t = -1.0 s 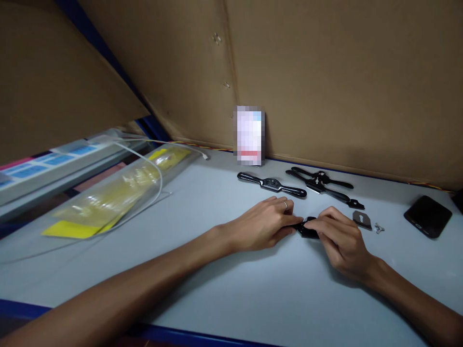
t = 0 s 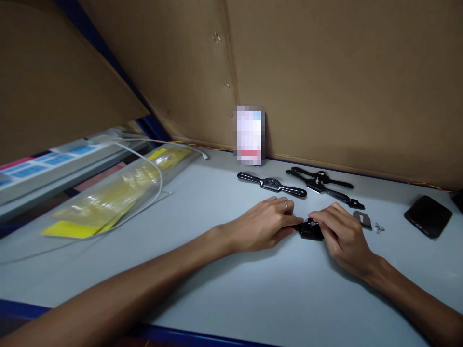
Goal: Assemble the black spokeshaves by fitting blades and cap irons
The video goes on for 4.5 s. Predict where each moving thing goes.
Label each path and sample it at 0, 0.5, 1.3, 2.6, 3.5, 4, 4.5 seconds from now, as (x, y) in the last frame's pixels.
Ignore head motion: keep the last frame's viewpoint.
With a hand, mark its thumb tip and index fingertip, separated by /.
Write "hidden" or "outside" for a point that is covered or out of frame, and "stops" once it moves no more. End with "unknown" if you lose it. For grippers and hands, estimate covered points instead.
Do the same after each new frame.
right hand: (323, 219)/(308, 221) (325, 219)/(310, 221) (318, 215)/(318, 226) (316, 221)/(318, 236) (319, 216)/(318, 227) (319, 216)/(316, 225) (318, 218)/(319, 231)

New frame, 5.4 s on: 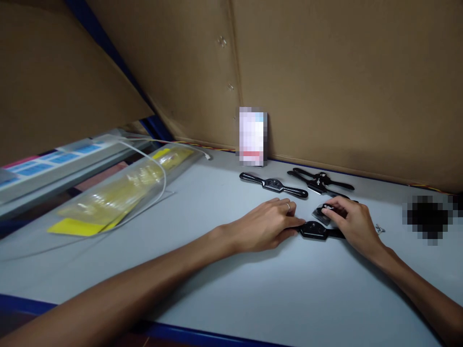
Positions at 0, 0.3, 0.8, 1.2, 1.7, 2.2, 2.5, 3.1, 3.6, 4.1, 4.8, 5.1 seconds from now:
black spokeshave body: (314, 230) (314, 230) (314, 230) (315, 230) (314, 230) (302, 208) (297, 200) stops
black spokeshave body: (317, 187) (317, 187) (317, 187) (324, 191) (331, 194) (333, 202) (310, 239) (309, 231) (309, 236) (310, 235) (309, 240) (310, 241)
black cap iron: (325, 210) (327, 208) (318, 192) stops
black cap iron: hidden hidden hidden hidden (332, 190) (334, 197) (311, 233) (310, 228) hidden hidden (311, 235) (311, 235)
left hand: (295, 231)/(306, 227) (296, 230)/(306, 226) (295, 230)/(305, 227) (295, 231)/(305, 226) (294, 230)/(305, 227) (285, 211)/(291, 207) (283, 194)/(289, 190) (301, 235)/(297, 227) (305, 246)/(288, 232) (304, 240)/(289, 235) (301, 240)/(287, 238) (300, 236)/(286, 237)
right hand: (325, 208)/(324, 210) (327, 206)/(325, 208) (340, 196)/(341, 198) (348, 202)/(346, 201) (351, 205)/(349, 204) (340, 209)/(349, 205) (334, 237)/(328, 236) (331, 230)/(331, 229) (311, 229)/(310, 228) (315, 231)/(311, 232) (321, 234)/(314, 249) (324, 230)/(307, 234)

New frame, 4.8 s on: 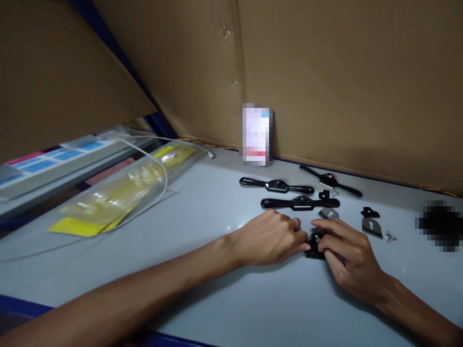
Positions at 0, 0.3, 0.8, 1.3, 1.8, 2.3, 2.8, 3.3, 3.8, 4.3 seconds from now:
black cap iron: (315, 242) (315, 242) (315, 242) (315, 242) (315, 242) (315, 242) (315, 242) (315, 242) (320, 239) (331, 222)
left hand: (306, 246)/(291, 243) (305, 242)/(290, 242) (298, 237)/(290, 241) stops
right hand: (328, 241)/(320, 256) (331, 236)/(313, 240) (334, 233)/(325, 250) (333, 233)/(315, 241) (332, 234)/(317, 246) (324, 240)/(315, 243) (334, 232)/(315, 237) (337, 230)/(321, 238) (316, 240)/(310, 233) (324, 220)/(325, 224)

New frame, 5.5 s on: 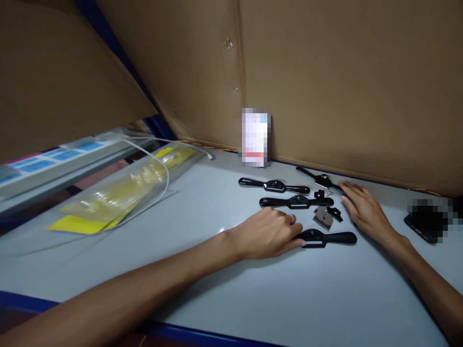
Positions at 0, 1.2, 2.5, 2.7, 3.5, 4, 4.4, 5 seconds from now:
black spokeshave body: (313, 238) (299, 210) stops
black spokeshave body: (323, 180) (327, 227) (311, 243) (310, 243) (314, 242) stops
black cap iron: hidden (328, 224) hidden hidden (315, 238) stops
left hand: (301, 240)/(287, 237) (288, 202)/(277, 207) (301, 257)/(292, 246) (300, 255)/(294, 248) (304, 252)/(291, 239) (302, 250)/(290, 239) stops
right hand: (344, 197)/(337, 185) (349, 233)/(341, 230) (311, 233)/(317, 245) (311, 232)/(318, 244) (325, 232)/(319, 247) (328, 236)/(316, 248) (329, 234)/(318, 245) (333, 232)/(315, 238)

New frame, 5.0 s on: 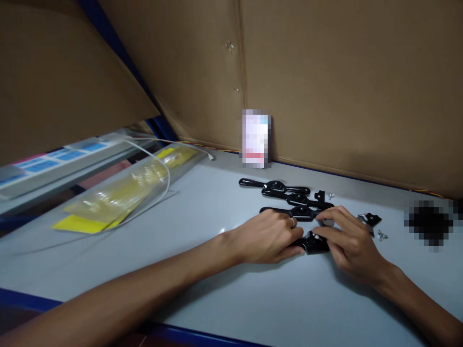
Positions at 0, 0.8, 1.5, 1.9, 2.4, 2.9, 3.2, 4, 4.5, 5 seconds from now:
black cap iron: (316, 240) (316, 240) (316, 239) (316, 239) (317, 237) (323, 234) (329, 221) (342, 209) stops
gray slotted steel blade: hidden hidden hidden hidden hidden hidden (317, 238) (318, 237) (319, 236) (346, 206)
right hand: (333, 233)/(315, 239) (316, 236)/(312, 237) (317, 236)/(308, 242) (311, 236)/(312, 243) (318, 230)/(318, 239) (315, 229)/(316, 238) (327, 214)/(330, 224) (310, 239)/(316, 238) (319, 223)/(323, 236) (350, 196)/(351, 205)

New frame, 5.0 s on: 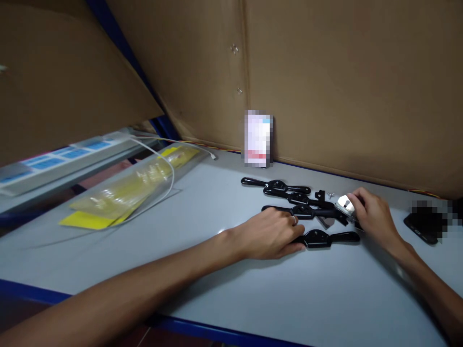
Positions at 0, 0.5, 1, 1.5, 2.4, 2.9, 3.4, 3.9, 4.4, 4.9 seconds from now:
black spokeshave body: (299, 199) (299, 199) (299, 199) (299, 199) (321, 201) (322, 208) (307, 233) (309, 231) (313, 236) (313, 237)
black spokeshave body: (302, 212) (302, 212) (310, 216) (300, 213) (295, 198) stops
black spokeshave body: (317, 239) (317, 239) (317, 240) (317, 240) (317, 240) (302, 214) (297, 203) stops
left hand: (302, 246)/(290, 238) (302, 247)/(292, 237) (302, 245)/(290, 238) (301, 247)/(291, 238) (303, 243)/(291, 239) (290, 217)/(281, 218) (284, 203)/(277, 202) (296, 236)/(291, 228) (294, 235)/(294, 235) (294, 235)/(294, 233)
right hand: (349, 196)/(351, 205) (325, 214)/(316, 202) (336, 220)/(336, 218) (323, 222)/(317, 218) (339, 210)/(335, 214) (332, 207)/(345, 222) (323, 219)/(328, 235) (360, 196)/(362, 203) (340, 212)/(337, 208) (341, 205)/(337, 195)

